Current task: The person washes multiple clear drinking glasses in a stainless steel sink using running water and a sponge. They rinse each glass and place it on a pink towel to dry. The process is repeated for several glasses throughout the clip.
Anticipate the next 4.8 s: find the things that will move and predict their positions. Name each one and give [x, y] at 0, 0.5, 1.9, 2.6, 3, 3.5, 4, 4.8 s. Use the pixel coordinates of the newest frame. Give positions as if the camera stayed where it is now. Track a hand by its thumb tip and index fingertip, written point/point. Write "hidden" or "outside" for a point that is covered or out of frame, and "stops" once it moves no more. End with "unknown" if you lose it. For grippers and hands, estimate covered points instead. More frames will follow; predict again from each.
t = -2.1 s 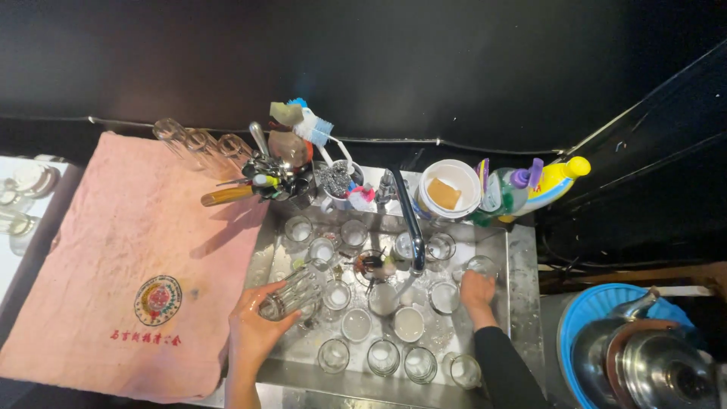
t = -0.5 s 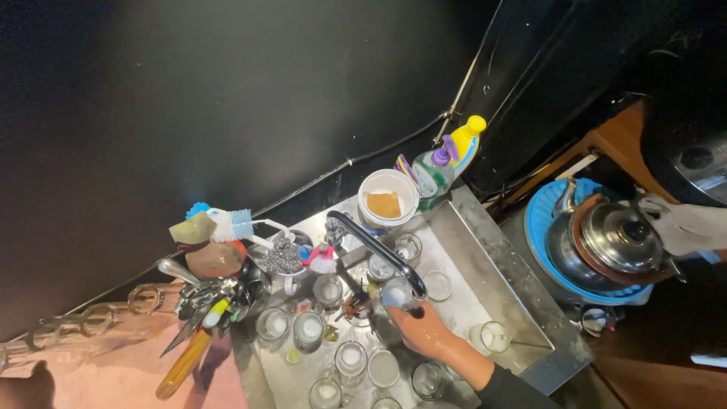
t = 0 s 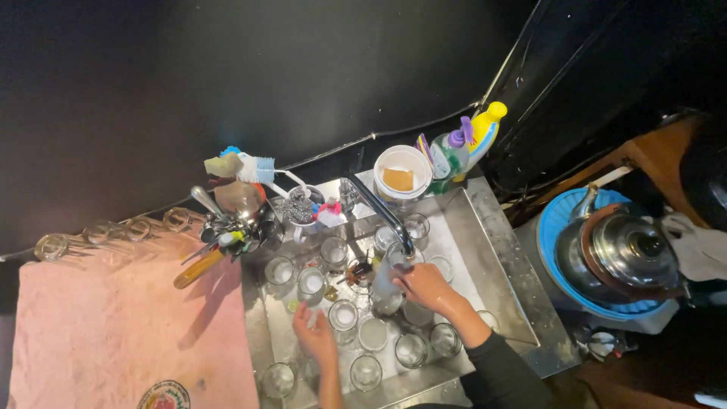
tall clear drinking glass: [392, 276] [405, 300] [397, 273] [409, 305] [388, 284] [402, 275] [398, 309] [386, 273]
left hand: [319, 312]/[304, 305] [386, 289]/[413, 303] [397, 286]/[388, 262] [376, 259]/[380, 249] [369, 280]/[362, 275] [433, 297]/[382, 270] [388, 299]/[415, 290] [384, 321]/[361, 307]
right hand: [397, 279]/[403, 282] [387, 263]/[398, 269] [374, 296]/[374, 291] [384, 259]/[393, 270] [386, 299]/[380, 267] [384, 260]/[399, 267] [378, 254]/[395, 267] [377, 300]/[391, 254]

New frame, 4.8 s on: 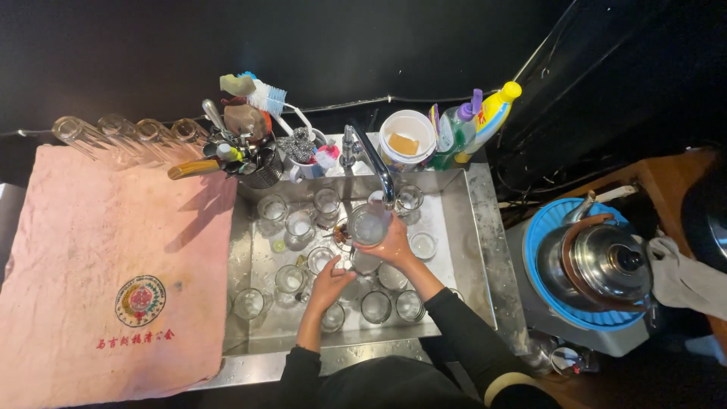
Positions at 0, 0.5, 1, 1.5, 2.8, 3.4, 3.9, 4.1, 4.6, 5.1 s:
tall clear drinking glass: [368, 226] [374, 212] [382, 218] [388, 261] [370, 229] [372, 240] [386, 231] [373, 236] [315, 240] [172, 221]
tall clear ribbed glass: [410, 306] [410, 306] [410, 306] [410, 306] [410, 306] [410, 306] [409, 306] [412, 303] [415, 277] [391, 209]
left hand: [356, 272]/[339, 257] [322, 291]/[310, 283] [346, 274]/[352, 273] [389, 208]/[395, 213] [333, 244]/[326, 233] [383, 255]/[364, 220] [364, 221]/[365, 221] [350, 238]/[354, 238] [323, 246]/[299, 225] [182, 221]/[146, 212]
right hand: [354, 249]/[377, 211] [358, 232]/[383, 191] [366, 235]/[395, 197] [392, 223]/[384, 232] [366, 222]/[376, 227] [403, 229]/[399, 237] [393, 326]/[400, 311] [403, 318]/[403, 313] [405, 289]/[406, 280] [372, 216]/[384, 230]

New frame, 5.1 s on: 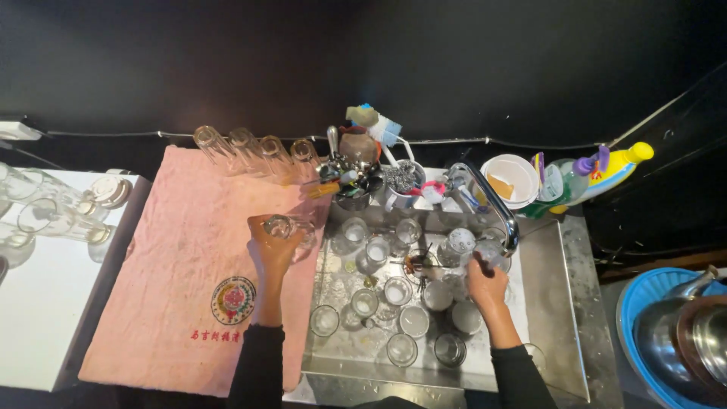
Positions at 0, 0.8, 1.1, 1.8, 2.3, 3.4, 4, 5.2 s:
tall clear faceted glass: [218, 149] [218, 149] [220, 145] [199, 245] [442, 281] [473, 278] [454, 282] [213, 147]
tall clear drinking glass: [289, 232] [294, 181] stops
tall clear ribbed glass: [488, 252] [484, 278] [483, 288] [488, 283] [538, 321] [542, 332] [542, 328] [477, 271]
left hand: [301, 235]/[271, 221] [313, 196]/[272, 160] [224, 143]/[178, 130] [211, 243]/[179, 240] [441, 283]/[420, 260] [475, 293]/[467, 262] [443, 279]/[423, 269] [222, 153]/[195, 134]
right hand: [470, 256]/[476, 272] [483, 290]/[482, 279] [483, 300]/[484, 293] [497, 288]/[493, 289] [567, 317]/[556, 319] [584, 338]/[572, 342] [582, 333]/[572, 338] [471, 269]/[466, 282]

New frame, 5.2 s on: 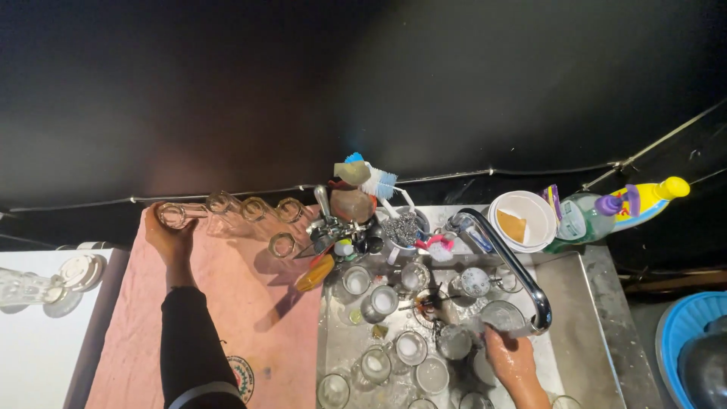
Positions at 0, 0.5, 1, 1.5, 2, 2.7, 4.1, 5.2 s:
tall clear faceted glass: [184, 216] [191, 203] stops
tall clear ribbed glass: [498, 322] [472, 334] [504, 335] [489, 364] [485, 303] [488, 327] [472, 339] [474, 334]
left hand: [197, 217]/[163, 203] [207, 201]/[170, 190] [205, 213]/[149, 214] [430, 337]/[432, 327] [473, 309]/[468, 314] [491, 343]/[484, 320] [454, 319]/[475, 328] [462, 346]/[454, 329]
right hand: [491, 323]/[485, 333] [469, 350]/[478, 348] [490, 352]/[492, 352] [481, 350]/[490, 352] [486, 349]/[479, 323] [472, 338]/[467, 335] [479, 318]/[490, 293] [579, 323]/[576, 326]

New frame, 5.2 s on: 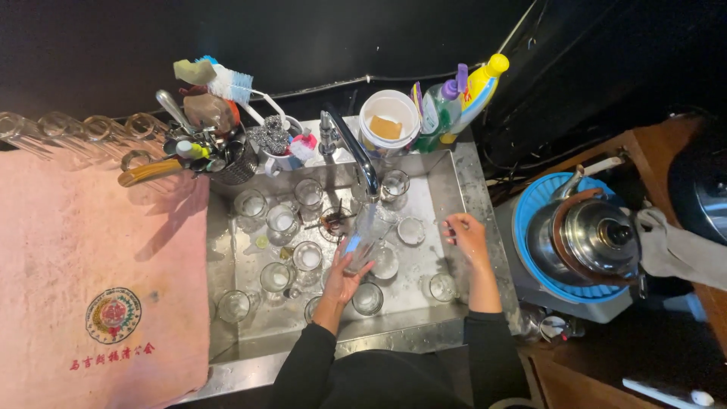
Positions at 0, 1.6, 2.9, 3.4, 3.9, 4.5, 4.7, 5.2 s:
tall clear ribbed glass: [361, 240] outside outside stops
footed clear curved glass: [442, 287] [378, 210] [376, 219] [353, 242] [363, 220] [362, 231] [363, 224] [371, 229]
left hand: [350, 253]/[346, 239] [17, 214]/outside [39, 206]/outside [340, 221]/[352, 227] [358, 210]/[363, 220] [358, 251]/[358, 210] [364, 244]/[357, 206] [383, 234]/[371, 226]
right hand: [449, 217]/[448, 220] [382, 223]/[384, 217] [379, 231]/[373, 222] [352, 214]/[355, 215] [354, 208]/[370, 186] [361, 236]/[360, 236] [360, 230]/[352, 232] [391, 199]/[390, 215]

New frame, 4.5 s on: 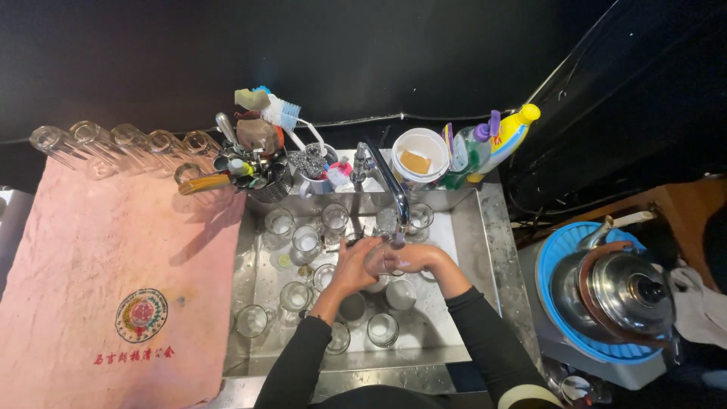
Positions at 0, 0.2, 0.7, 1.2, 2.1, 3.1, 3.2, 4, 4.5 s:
footed clear curved glass: [384, 260] [385, 253] [392, 259] [384, 264] [387, 237] [383, 251] [368, 261] [173, 264] outside
left hand: [377, 280]/[381, 238] [383, 273]/[380, 235] [406, 265]/[393, 255] [378, 303]/[370, 260] [370, 293]/[359, 265] [381, 251]/[382, 247] [369, 263]/[365, 260] [183, 268]/[183, 257] outside
right hand: [382, 265]/[381, 265] [382, 259]/[373, 259] [413, 231]/[411, 246] [378, 233]/[389, 243] [369, 245]/[405, 218] [413, 230]/[419, 219] [412, 227]/[413, 215] [391, 233]/[386, 243] [400, 250]/[399, 249]

